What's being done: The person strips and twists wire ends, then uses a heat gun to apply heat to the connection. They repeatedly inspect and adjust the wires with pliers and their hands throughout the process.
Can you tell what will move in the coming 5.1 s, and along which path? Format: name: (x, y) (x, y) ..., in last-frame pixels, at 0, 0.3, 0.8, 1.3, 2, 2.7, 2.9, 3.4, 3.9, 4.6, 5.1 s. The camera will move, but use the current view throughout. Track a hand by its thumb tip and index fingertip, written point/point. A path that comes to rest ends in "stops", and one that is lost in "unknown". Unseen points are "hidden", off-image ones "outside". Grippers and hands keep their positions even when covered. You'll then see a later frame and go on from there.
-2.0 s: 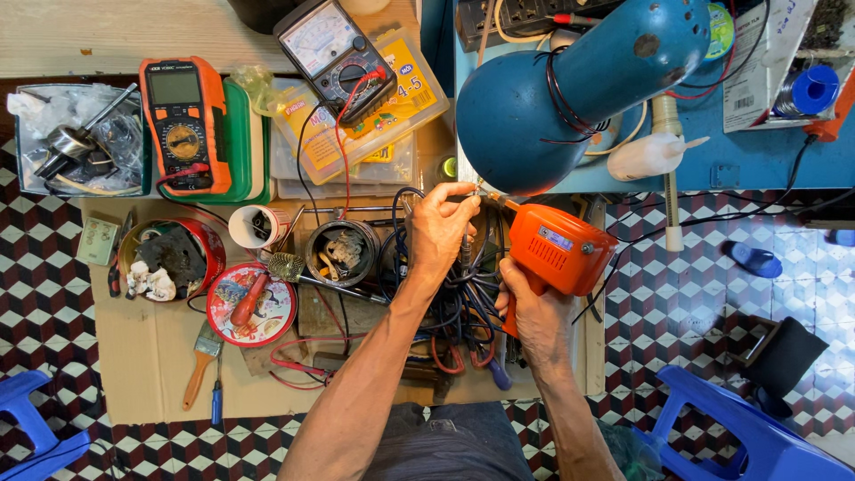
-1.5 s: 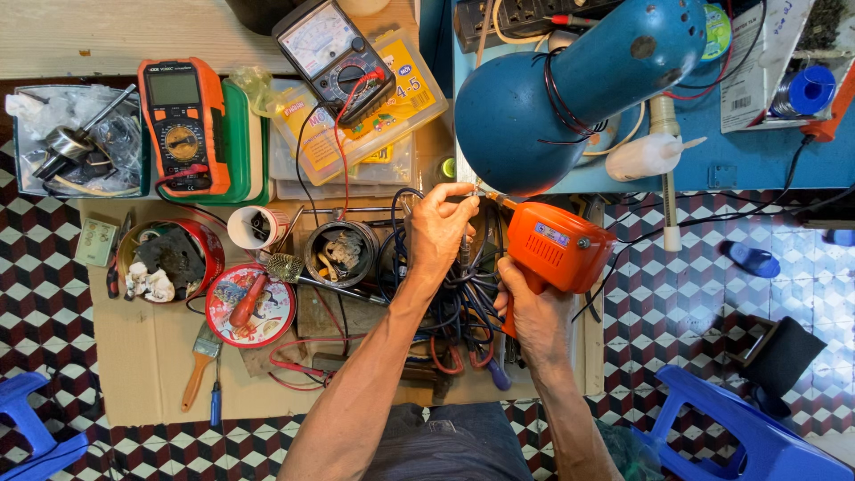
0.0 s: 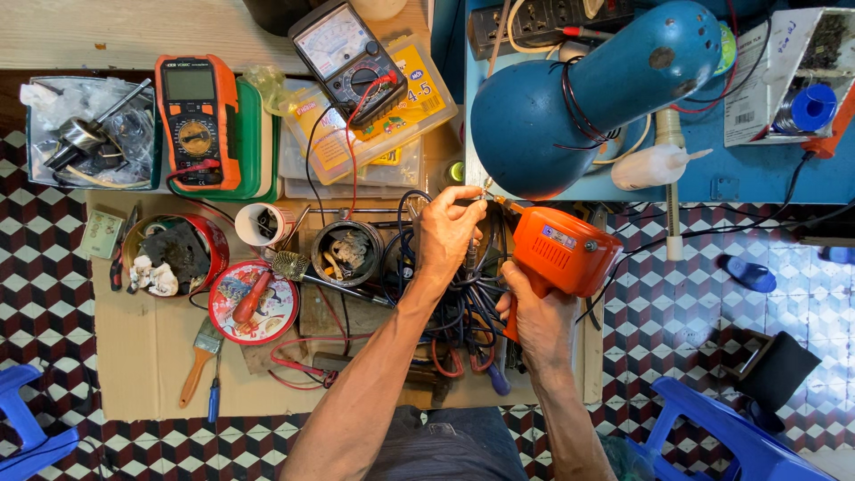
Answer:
orange soldering gun: (557, 255) (556, 255) (550, 257) (554, 256) (559, 252) (562, 250) (560, 252) (527, 261) (562, 253) (536, 261) (563, 253)
right hand: (508, 269)/(512, 262) (507, 269)/(511, 263) (503, 274)/(513, 264) (506, 268)/(510, 266) (510, 265)/(513, 262) (514, 264)/(514, 262) (512, 266)/(512, 264) (502, 290)/(509, 277) (513, 264)/(516, 260) (507, 291)/(502, 267) (519, 265)/(515, 266)

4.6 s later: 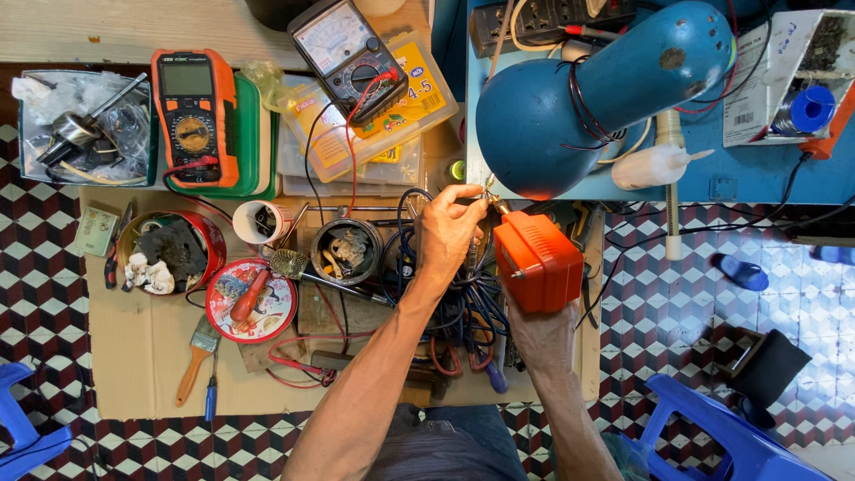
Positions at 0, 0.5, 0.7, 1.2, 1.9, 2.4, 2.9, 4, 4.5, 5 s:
orange soldering gun: (537, 261) (565, 253) (566, 253) (526, 267) (566, 255) (621, 323) (592, 357) (554, 309) (531, 328) (531, 328)
black cable with metal audio plug: (486, 191) (486, 192) (486, 192) (484, 192) (485, 192) (483, 198) (485, 213) (506, 233) (516, 226) (506, 217)
left hand: (485, 202)/(481, 189) (485, 205)/(481, 191) (485, 205)/(480, 191) (485, 204)/(479, 191) (483, 204)/(479, 193) (481, 208)/(477, 196) (478, 237)/(468, 223) (487, 267)/(484, 257) (509, 240)/(505, 235) (501, 224)/(502, 218)
right hand: (507, 291)/(502, 267) (520, 265)/(516, 266) (521, 266)/(518, 266) (511, 292)/(516, 277) (523, 265)/(515, 270) (574, 322)/(569, 314) (572, 351)/(558, 349) (549, 330)/(556, 325) (535, 210)/(523, 209) (530, 199)/(524, 203)

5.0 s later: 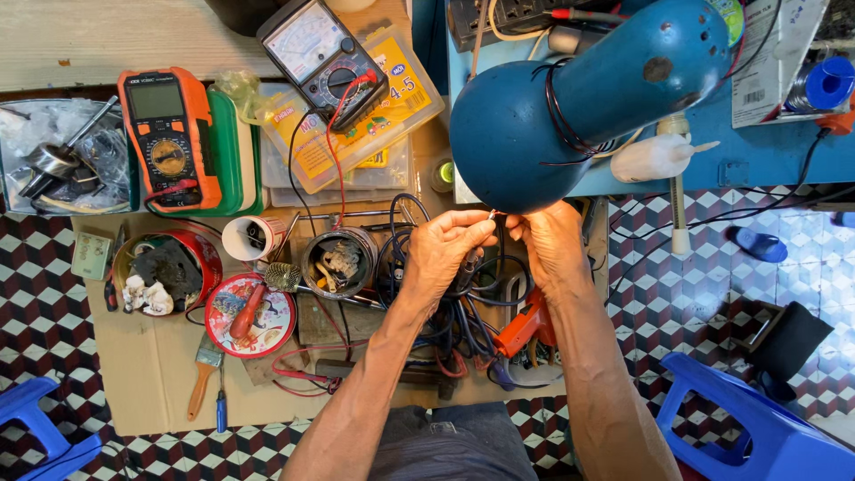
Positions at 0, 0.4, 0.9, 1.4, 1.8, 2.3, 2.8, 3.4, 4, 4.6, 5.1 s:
right hand: (519, 193)/(513, 198) (515, 191)/(511, 198) (509, 195)/(505, 198) (510, 197)/(507, 197) (509, 194)/(505, 196) (516, 198)/(509, 200) (516, 199)/(506, 202) (515, 201)/(506, 205) (513, 200)/(507, 202) (504, 227)/(491, 219) (501, 227)/(491, 221)

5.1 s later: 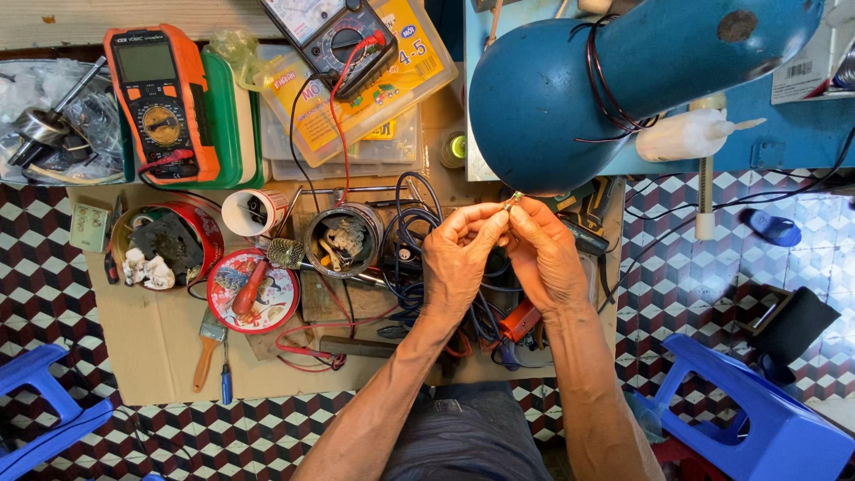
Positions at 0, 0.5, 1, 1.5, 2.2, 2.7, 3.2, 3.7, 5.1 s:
black cable with metal audio plug: (512, 200) (510, 200) (507, 199) (508, 199) (509, 212) (511, 216) (510, 218) (507, 211) (501, 211)
left hand: (502, 219)/(502, 207) (500, 219)/(500, 207) (497, 221)/(494, 206) (492, 223)/(496, 212) (492, 230)/(495, 216) (494, 235)/(497, 219) (490, 238)/(494, 222) (489, 229)/(495, 215) (488, 229)/(494, 215)
right hand: (521, 212)/(510, 205) (519, 211)/(508, 204) (517, 217)/(509, 210) (523, 212)/(512, 200) (531, 196)/(516, 191) (537, 201)/(521, 194) (533, 204)/(515, 201) (525, 193)/(510, 192) (512, 185)/(498, 194)

